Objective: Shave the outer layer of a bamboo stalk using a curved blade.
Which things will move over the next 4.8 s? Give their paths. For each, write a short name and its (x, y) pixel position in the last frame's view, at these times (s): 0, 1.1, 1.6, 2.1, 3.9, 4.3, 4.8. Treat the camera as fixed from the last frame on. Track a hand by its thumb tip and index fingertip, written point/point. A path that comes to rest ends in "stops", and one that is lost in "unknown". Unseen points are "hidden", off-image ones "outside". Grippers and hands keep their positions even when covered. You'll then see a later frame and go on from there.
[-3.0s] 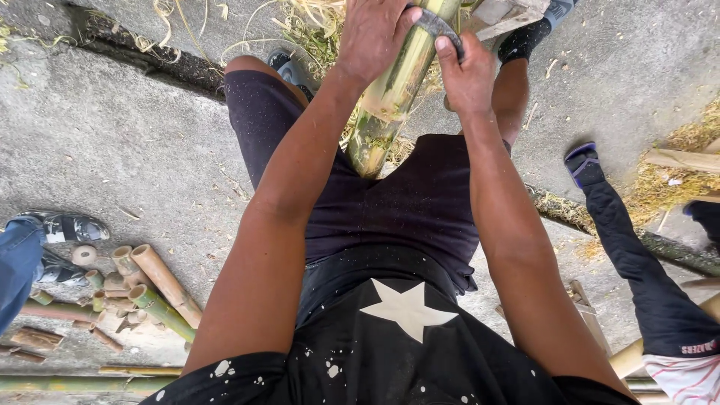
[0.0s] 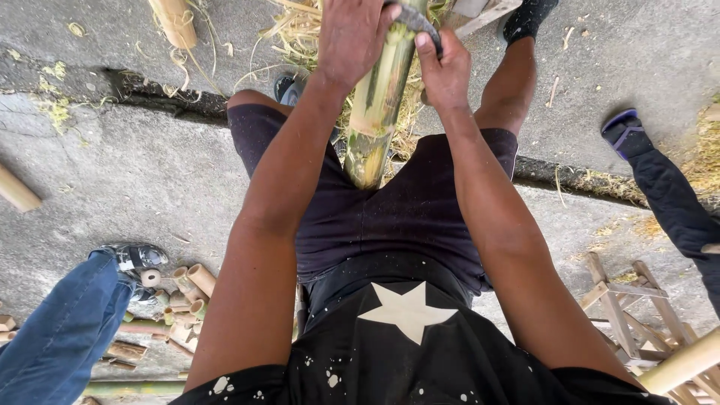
curved metal blade with handle: (422, 24) outside (418, 8) (418, 21) outside outside (382, 87)
right hand: (417, 34)/(428, 55) outside outside (414, 24)/(417, 44) outside outside/(385, 10) (385, 96)/(389, 103)

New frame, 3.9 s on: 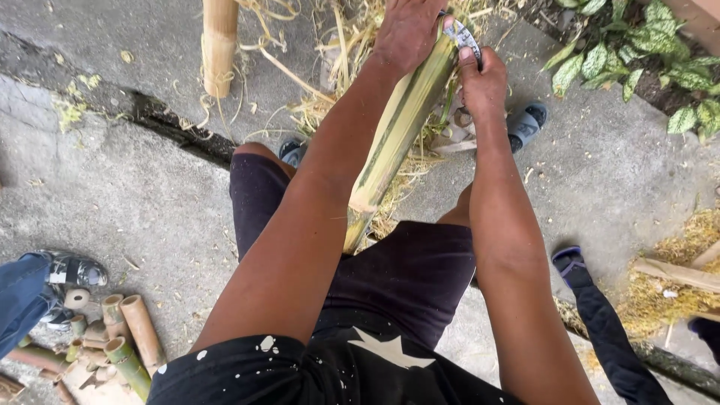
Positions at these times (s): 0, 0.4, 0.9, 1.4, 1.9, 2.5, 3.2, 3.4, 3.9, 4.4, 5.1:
curved metal blade with handle: (467, 40) (443, 131) (424, 197) (414, 207) (416, 198) (421, 197) (467, 136) (503, 85) (503, 78) (490, 124) (442, 219)
left hand: (446, 18)/(442, 1) (424, 114)/(418, 108) (405, 187)/(399, 180) (396, 199)/(390, 191) (396, 189)/(392, 179) (407, 185)/(395, 172) (443, 115)/(439, 101) (471, 62)/(475, 47) (466, 66)/(479, 40) (459, 104)/(468, 74) (404, 215)/(413, 183)
right hand: (464, 47)/(465, 67) (439, 138)/(439, 145) (421, 202)/(421, 207) (412, 213)/(415, 218) (414, 204)/(419, 217) (423, 208)/(422, 217) (469, 149)/(465, 169) (507, 105)/(501, 123) (504, 92)/(506, 118) (490, 137)/(490, 160) (445, 229)/(457, 242)

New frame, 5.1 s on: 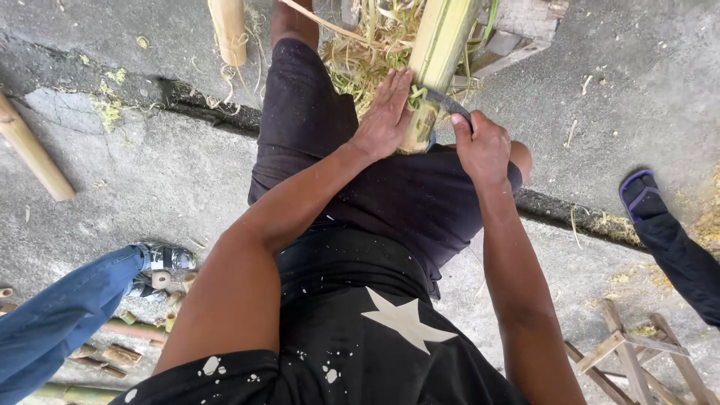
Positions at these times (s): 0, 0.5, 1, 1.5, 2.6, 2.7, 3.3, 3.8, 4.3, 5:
curved metal blade with handle: (450, 106) (445, 101) (442, 125) outside (455, 67) (443, 87) (429, 130) (470, 14) outside (455, 24)
left hand: (406, 111)/(410, 69) (383, 92)/(395, 85) (382, 122)/(390, 115) outside (399, 55)/(400, 45) (387, 78)/(391, 70) (374, 127)/(375, 122) outside outside (394, 15)/outside
right hand: (454, 116)/(471, 132) (453, 117)/(469, 133) (452, 134)/(466, 145) outside (462, 83)/(471, 101) (452, 103)/(466, 119) (439, 145)/(458, 156) (479, 34)/(489, 64) outside (460, 39)/(474, 64)

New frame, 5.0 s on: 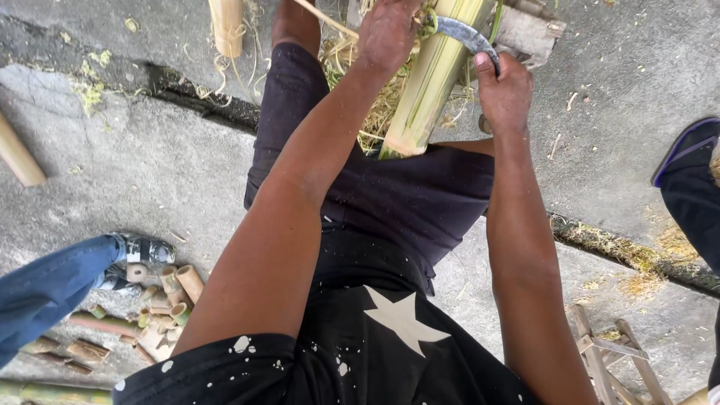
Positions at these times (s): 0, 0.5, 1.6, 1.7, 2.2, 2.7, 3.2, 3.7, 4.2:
curved metal blade with handle: (472, 38) (428, 125) outside outside outside (450, 51) (429, 123) (428, 155) (433, 147)
left hand: (414, 24)/(420, 2) (373, 116)/(374, 115) outside outside outside unknown
right hand: (478, 54)/(488, 78) (436, 138)/(451, 153) outside/(523, 13) outside/(524, 11) (493, 9)/(499, 35) (456, 70)/(465, 92) (436, 138)/(451, 150) (435, 171)/(450, 181) (442, 161)/(456, 170)

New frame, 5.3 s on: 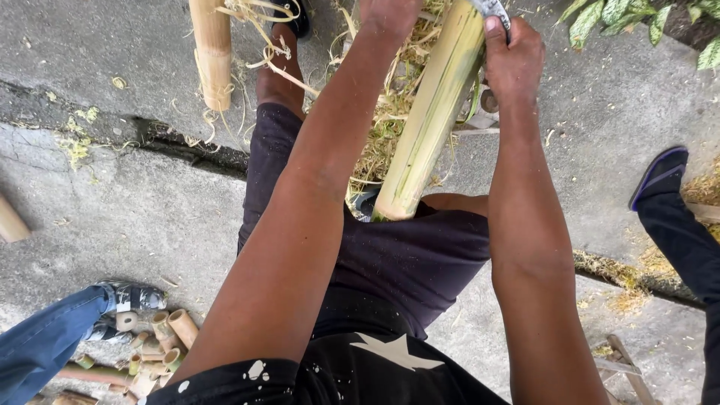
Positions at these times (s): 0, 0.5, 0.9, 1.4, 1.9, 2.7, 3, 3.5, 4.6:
curved metal blade with handle: (493, 8) (454, 62) (430, 153) (424, 210) (421, 245) (430, 236) (429, 239) (433, 232) (434, 235)
right hand: (490, 19)/(491, 45) (460, 82)/(466, 105) (443, 170)/(457, 183) (437, 224)/(456, 233) (438, 255)/(454, 261) (445, 251)/(459, 258) (446, 249)/(458, 257) (448, 246)/(461, 256) (450, 254)/(465, 266)

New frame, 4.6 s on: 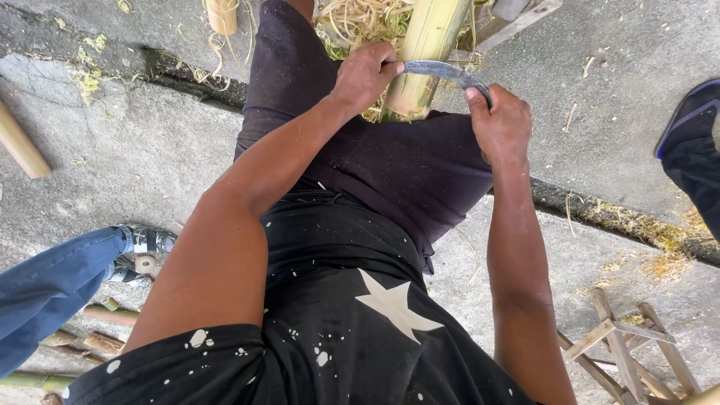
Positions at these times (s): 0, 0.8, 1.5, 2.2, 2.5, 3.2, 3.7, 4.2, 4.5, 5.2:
curved metal blade with handle: (452, 72) (454, 60) (454, 44) outside outside outside outside outside (488, 21) (480, 61)
left hand: (402, 67)/(387, 73) (406, 49)/(394, 54) (400, 41)/(390, 43) unknown
right hand: (468, 91)/(484, 110) (468, 79)/(482, 100) (467, 61)/(486, 81) outside outside outside outside/(519, 12) (504, 24)/(516, 47) (502, 47)/(512, 65) (495, 84)/(506, 102)

